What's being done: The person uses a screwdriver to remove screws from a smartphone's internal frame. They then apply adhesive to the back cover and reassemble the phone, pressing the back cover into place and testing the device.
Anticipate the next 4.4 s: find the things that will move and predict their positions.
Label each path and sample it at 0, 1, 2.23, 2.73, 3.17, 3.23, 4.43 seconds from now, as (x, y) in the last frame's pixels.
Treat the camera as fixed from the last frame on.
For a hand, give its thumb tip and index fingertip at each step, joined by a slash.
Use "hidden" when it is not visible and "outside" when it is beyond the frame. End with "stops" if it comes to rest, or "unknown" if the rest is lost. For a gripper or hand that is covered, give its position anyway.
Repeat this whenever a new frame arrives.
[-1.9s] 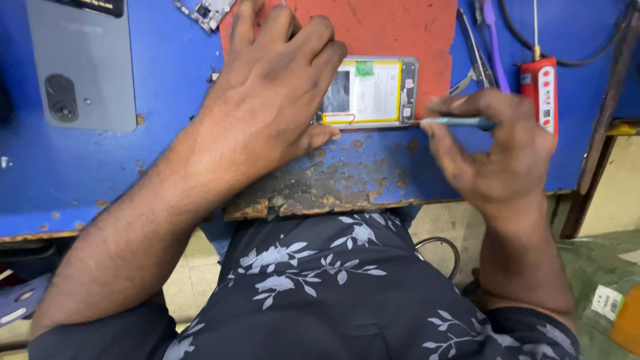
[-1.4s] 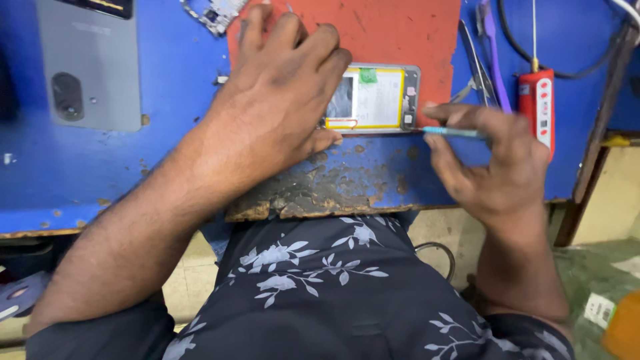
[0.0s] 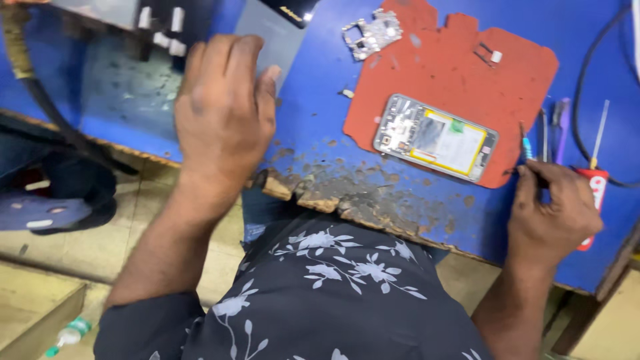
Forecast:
teal precision screwdriver: (527, 148) (580, 138) stops
gray phone back cover: (268, 42) (297, 109) hidden (414, 156) (335, 148) (336, 139) (309, 51)
left hand: (283, 72)/(261, 42) (264, 147)/(235, 124) (356, 359)/(391, 350) (123, 175)/(109, 155) (72, 101)/(64, 91) (91, 92)/(85, 83) (384, 195)/(386, 183)
right hand: (532, 180)/(534, 172) outside (463, 334)/(452, 325) (393, 179)/(396, 153) (372, 170)/(374, 139) (379, 161)/(382, 127) (389, 204)/(401, 162)

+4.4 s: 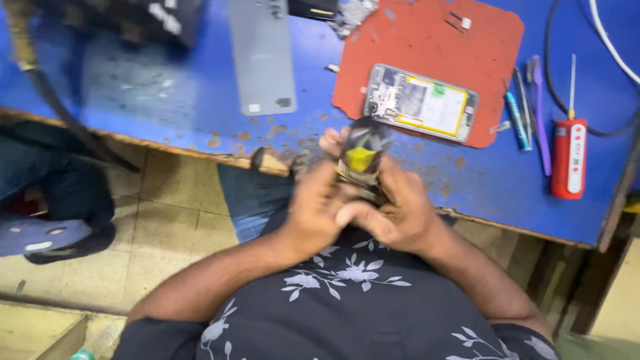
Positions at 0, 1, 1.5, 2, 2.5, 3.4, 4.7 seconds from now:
opened smartphone body: (421, 103) (421, 103) (421, 103) (407, 109) (403, 108) (403, 106) (414, 106)
black and yellow glue tube: (362, 158) (447, 182) (462, 162) (478, 105) (440, 90) (442, 85) (494, 104)
left hand: (348, 190)/(349, 178) (414, 198)/(421, 166) (385, 150)/(388, 137) (356, 158)/(369, 137) (350, 153)/(367, 124) stops
right hand: (351, 196)/(356, 155) (487, 200)/(451, 165) (479, 171)/(480, 156) (478, 106)/(506, 98) (471, 85)/(465, 86) (468, 80)/(465, 81) (529, 98)/(522, 103)

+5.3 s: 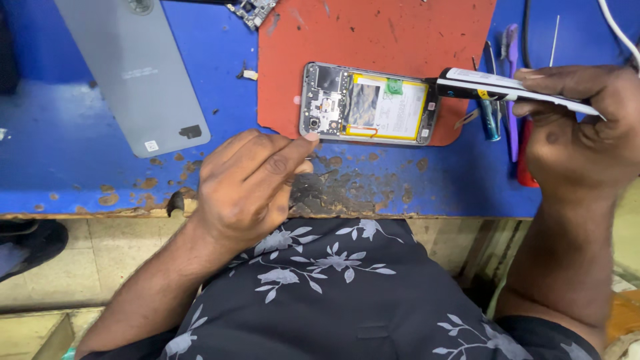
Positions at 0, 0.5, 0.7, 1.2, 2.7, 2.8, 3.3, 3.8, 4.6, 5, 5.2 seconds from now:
opened smartphone body: (368, 104) (373, 103) (373, 101) (372, 101) (357, 102) (357, 101) (349, 103) (346, 100) (356, 116) (356, 115) (367, 105)
black and yellow glue tube: (512, 92) (524, 107) (518, 118) (506, 147) (426, 147) (419, 145) (382, 139) (367, 130) (392, 78) (408, 69) (426, 71)
left hand: (297, 161)/(308, 134) (296, 155)/(310, 131) (300, 153)/(311, 131) (302, 152)/(311, 129) (293, 156)/(296, 132) (293, 157)/(295, 132) (274, 152)/(274, 128) (275, 153)/(266, 128) (263, 162)/(272, 127) (253, 158)/(271, 122) (268, 148)/(253, 136)
right hand: (549, 88)/(552, 102) (550, 101)/(560, 118) (547, 109)/(548, 122) (530, 134)/(534, 146) (460, 129)/(460, 144) (449, 126)/(453, 143) (415, 121)/(414, 139) (406, 108)/(399, 125) (444, 66)/(427, 78) (456, 59)/(443, 67) (469, 66)/(458, 70)

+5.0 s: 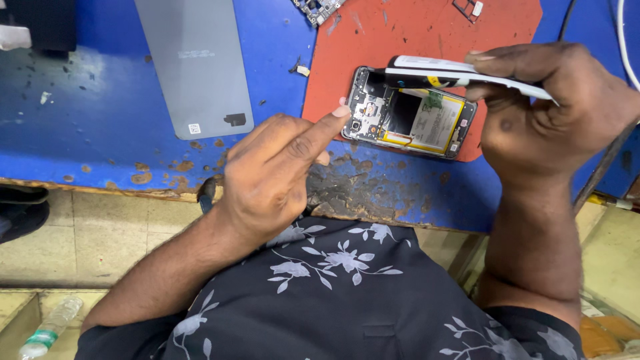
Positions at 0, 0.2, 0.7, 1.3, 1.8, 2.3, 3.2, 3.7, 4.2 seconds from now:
gray phone back cover: (196, 58) (196, 58) (196, 58) (196, 58) (196, 58) (196, 58) (196, 58) (196, 58) (193, 15)
black and yellow glue tube: (462, 77) (478, 81) (522, 99) (549, 118) (574, 165) (468, 125) (477, 137) (517, 121) (543, 86)
small black glue cap: hidden (308, 144) hidden hidden (355, 134) (463, 129) (455, 130) (458, 68) (537, 28)
left hand: (302, 146)/(337, 111) (322, 137)/(316, 123) (328, 138)/(308, 130) (333, 135)/(316, 128) (354, 135)/(358, 123) (453, 133)/(441, 126) (449, 130)/(436, 121) (395, 116)/(382, 62) (242, 57)/outside
right hand: (510, 73)/(501, 78) (520, 80)/(513, 83) (562, 102)/(561, 103) (577, 115)/(583, 126) (592, 167)/(596, 154) (503, 125)/(489, 109) (499, 123)/(484, 110) (554, 132)/(562, 129) (554, 109)/(577, 107)

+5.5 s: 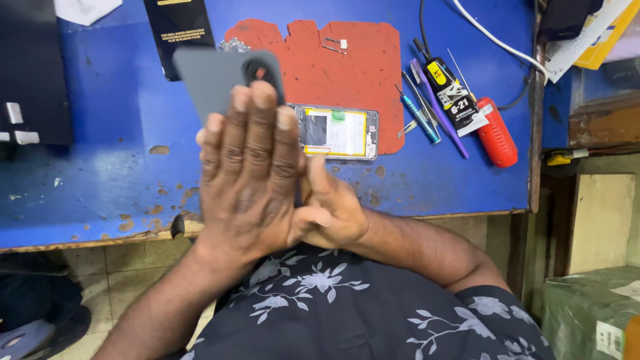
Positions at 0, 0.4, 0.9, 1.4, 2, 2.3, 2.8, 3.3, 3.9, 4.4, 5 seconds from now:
gray phone back cover: (222, 85) (524, 66) (423, 93) (356, 132) (308, 139) (306, 140) (313, 128) (314, 131) (307, 135) (295, 135) (317, 140)
left hand: (328, 210)/(294, 112) (254, 233)/(271, 211) (57, 232)/(70, 218) (162, 174)/(149, 150) (253, 180)/(259, 157) (255, 188)/(264, 163) (261, 193)/(274, 162) (266, 201)/(279, 165) (266, 195)/(279, 168) (271, 173)/(275, 137) (277, 163)/(276, 129)
right hand: (303, 182)/(277, 121) (565, 91)/(517, 51) (456, 140)/(394, 94) (356, 189)/(337, 146) (339, 176)/(302, 162) (339, 177)/(303, 164) (320, 175)/(294, 159) (318, 177)/(294, 160) (307, 173)/(296, 151) (303, 174)/(298, 150) (337, 172)/(335, 145)

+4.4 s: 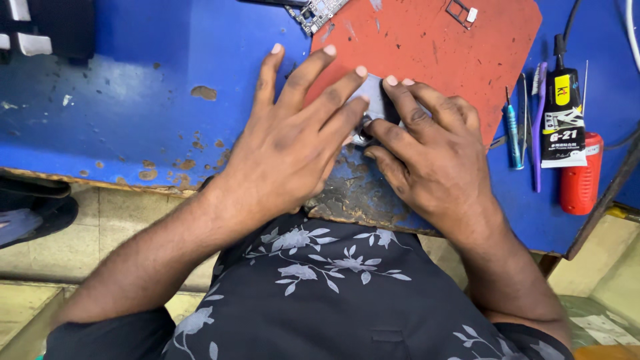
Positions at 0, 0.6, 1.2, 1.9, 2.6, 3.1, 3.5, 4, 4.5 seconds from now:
gray phone back cover: (380, 105) (404, 118) (428, 129) (417, 125) (398, 118) (398, 121) (396, 120) (418, 134) (396, 125)
left hand: (338, 143)/(359, 102) (349, 133)/(366, 92) (396, 153)/(423, 107) (423, 166)/(465, 117) (425, 167)/(468, 115) (426, 171)/(465, 119) (424, 173)/(467, 117) (402, 161)/(447, 100) (355, 150)/(388, 79)
right hand: (370, 152)/(375, 124) (410, 162)/(421, 131) (432, 170)/(460, 139) (452, 180)/(471, 176) (442, 174)/(456, 156) (439, 170)/(479, 121) (436, 171)/(479, 119) (425, 169)/(463, 112) (392, 160)/(421, 103)

